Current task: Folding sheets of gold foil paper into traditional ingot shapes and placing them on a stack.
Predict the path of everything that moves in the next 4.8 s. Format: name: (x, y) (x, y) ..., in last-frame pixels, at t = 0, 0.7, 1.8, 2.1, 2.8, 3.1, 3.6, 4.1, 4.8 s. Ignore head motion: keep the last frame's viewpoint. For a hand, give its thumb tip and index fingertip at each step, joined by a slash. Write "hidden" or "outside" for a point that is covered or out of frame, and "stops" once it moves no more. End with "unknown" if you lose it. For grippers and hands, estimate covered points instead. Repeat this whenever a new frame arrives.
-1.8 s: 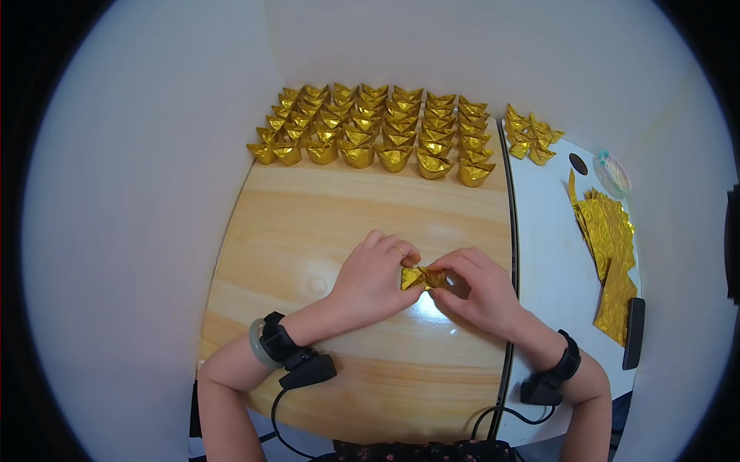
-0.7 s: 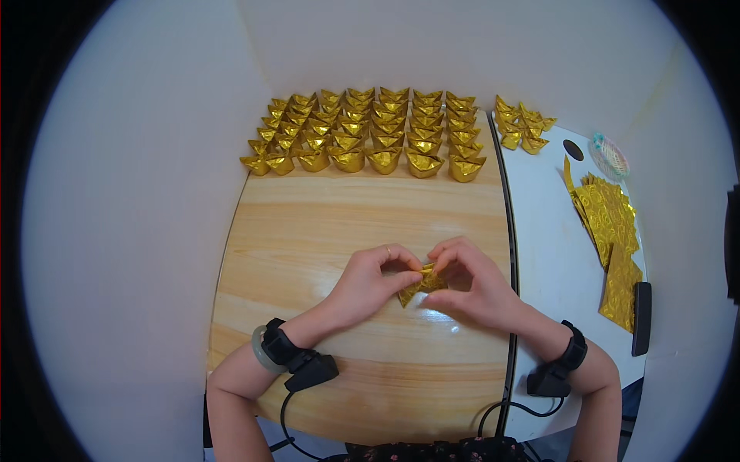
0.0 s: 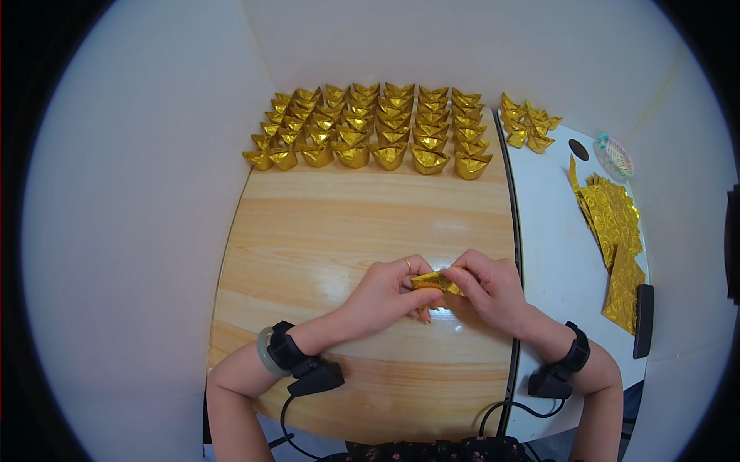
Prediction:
gold foil paper ingot: (436, 283) (437, 261) (437, 263) (440, 270) (438, 280) (441, 284) (438, 281) (432, 284) (424, 253)
left hand: (436, 290)/(435, 285) (432, 274)/(432, 268) (417, 261)/(417, 246) (421, 266)/(426, 250) (423, 264)/(431, 248) (417, 265)/(423, 245) (433, 275)/(438, 252) (429, 271)/(436, 256) (422, 269)/(429, 226)
right hand: (445, 274)/(452, 275) (452, 261)/(453, 280) (456, 255)/(432, 254) (453, 254)/(435, 263) (458, 260)/(448, 270) (462, 259)/(442, 250) (450, 262)/(436, 256) (447, 262)/(432, 257) (455, 270)/(450, 246)

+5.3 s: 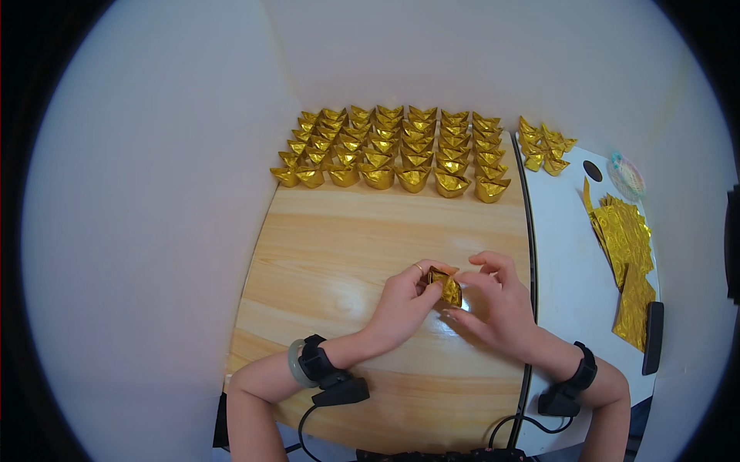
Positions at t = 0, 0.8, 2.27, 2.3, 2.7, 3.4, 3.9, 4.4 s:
left hand: (438, 283)/(449, 271) (435, 284)/(443, 269) (316, 183)/(316, 179) (316, 183)/(317, 180) (313, 178)/(310, 175) (455, 375)/(461, 366) (460, 354)/(465, 354) (466, 347)/(472, 348)
right hand: (456, 309)/(466, 274) (464, 307)/(463, 299) (462, 308)/(465, 296) (462, 308)/(465, 296) (463, 307)/(464, 295) (465, 297)/(464, 286) (467, 293)/(463, 280) (471, 290)/(467, 280)

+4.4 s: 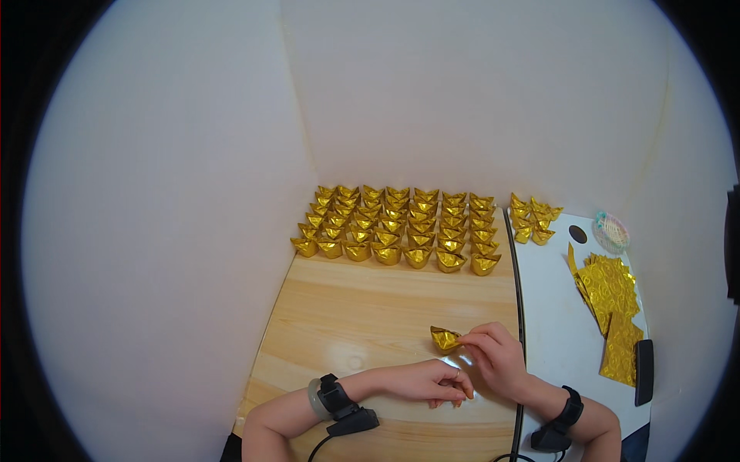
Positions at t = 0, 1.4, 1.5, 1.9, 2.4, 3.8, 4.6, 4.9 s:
gold foil paper ingot: (445, 340) (309, 261) stops
gold foil paper sheet: hidden hidden hidden hidden hidden (605, 281) (589, 251) (487, 326)
left hand: (464, 398)/(470, 399) (440, 435)/(434, 427) (442, 440)/(441, 433) (462, 435)/(454, 431) (463, 434)/(462, 427) (458, 415)/(461, 421) (473, 370)/(481, 355) (464, 327)/(447, 284)
right hand: (469, 349)/(465, 341) (337, 254)/(335, 250) (331, 256)/(329, 253) (323, 253)/(321, 250) (323, 252)/(323, 249) (584, 319)/(603, 294) (601, 275)/(601, 270) (504, 306)/(499, 303)

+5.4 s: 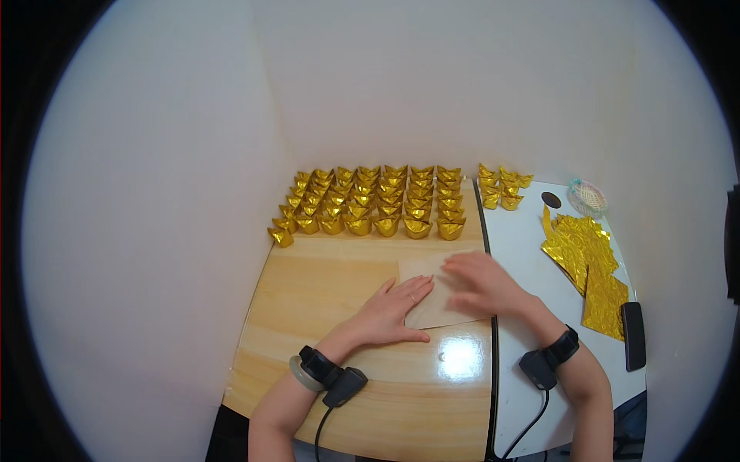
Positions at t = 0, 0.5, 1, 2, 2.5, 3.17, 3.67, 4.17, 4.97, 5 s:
gold foil paper sheet: (442, 292) (434, 279) (434, 274) (425, 278) (422, 277) (415, 279) (416, 276) (432, 282) (432, 298) (432, 298)
left hand: (428, 339)/(433, 287) (413, 302)/(415, 287) (401, 286)/(390, 261) (403, 293)/(414, 284) (416, 308)/(428, 296) (418, 304)/(412, 299) (412, 300)/(423, 294) (410, 300)/(413, 294) (397, 301)/(411, 301) (398, 300)/(411, 302)
right hand: (452, 301)/(450, 264) (456, 306)/(447, 282) (463, 282)/(471, 241) (462, 304)/(451, 286) (460, 303)/(448, 292) (454, 296)/(448, 274) (449, 305)/(438, 289) (461, 282)/(457, 261) (475, 305)/(449, 297) (474, 306)/(449, 298)

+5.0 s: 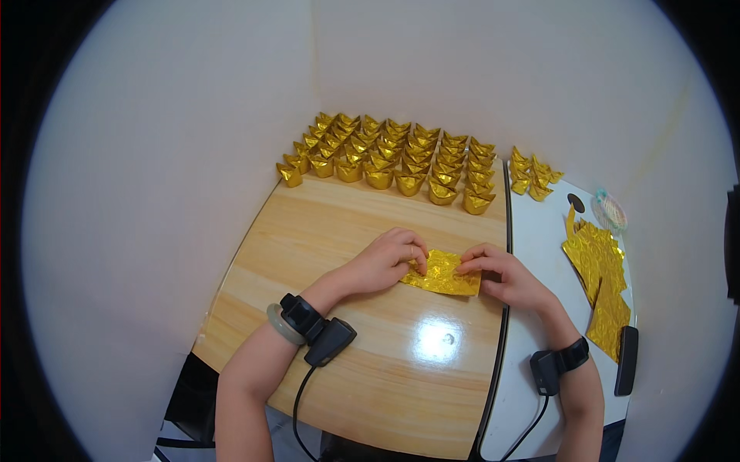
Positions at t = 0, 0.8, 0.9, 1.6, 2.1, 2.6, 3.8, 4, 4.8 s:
gold foil paper sheet: (442, 273) (435, 269) (436, 268) (437, 267) (442, 270) (437, 273) (435, 276) (432, 288) (435, 283)
left hand: (404, 267)/(419, 272) (414, 278)/(435, 272) (410, 281)/(435, 279) (419, 273)/(432, 250) (420, 282)/(420, 271) (419, 288)/(439, 254) (418, 303)/(434, 275) (420, 305)/(431, 282) (419, 301)/(419, 289)
right hand: (485, 290)/(461, 276) (458, 263)/(458, 243) (457, 264)/(459, 243) (465, 271)/(470, 260) (480, 269)/(476, 263) (448, 314)/(454, 255) (451, 302)/(450, 268) (452, 307)/(450, 278) (453, 308)/(457, 292)

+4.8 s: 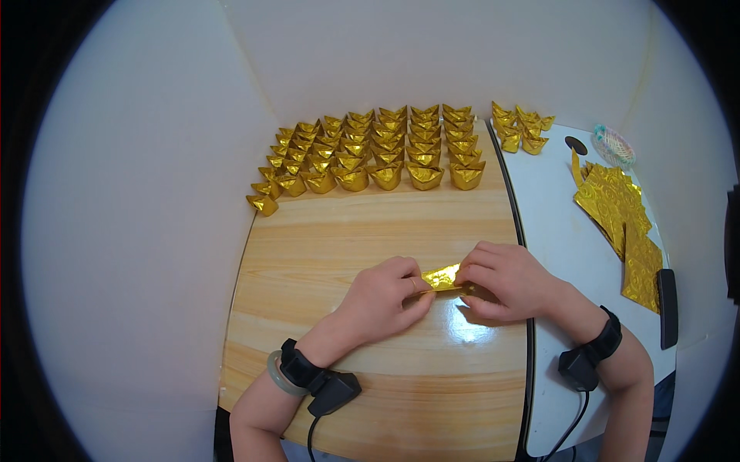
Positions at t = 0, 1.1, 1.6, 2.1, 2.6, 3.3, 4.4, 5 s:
left hand: (429, 304)/(426, 290) (417, 284)/(441, 274) (415, 285)/(443, 270) (431, 292)/(432, 273) (438, 311)/(440, 282) (435, 304)/(441, 268) (429, 287)/(440, 266) (416, 275)/(430, 250)
right hand: (468, 302)/(469, 283) (460, 274)/(467, 253) (469, 273)/(476, 246) (473, 315)/(460, 284) (469, 299)/(462, 290) (457, 294)/(471, 274) (455, 304)/(461, 276) (458, 282)/(461, 257)

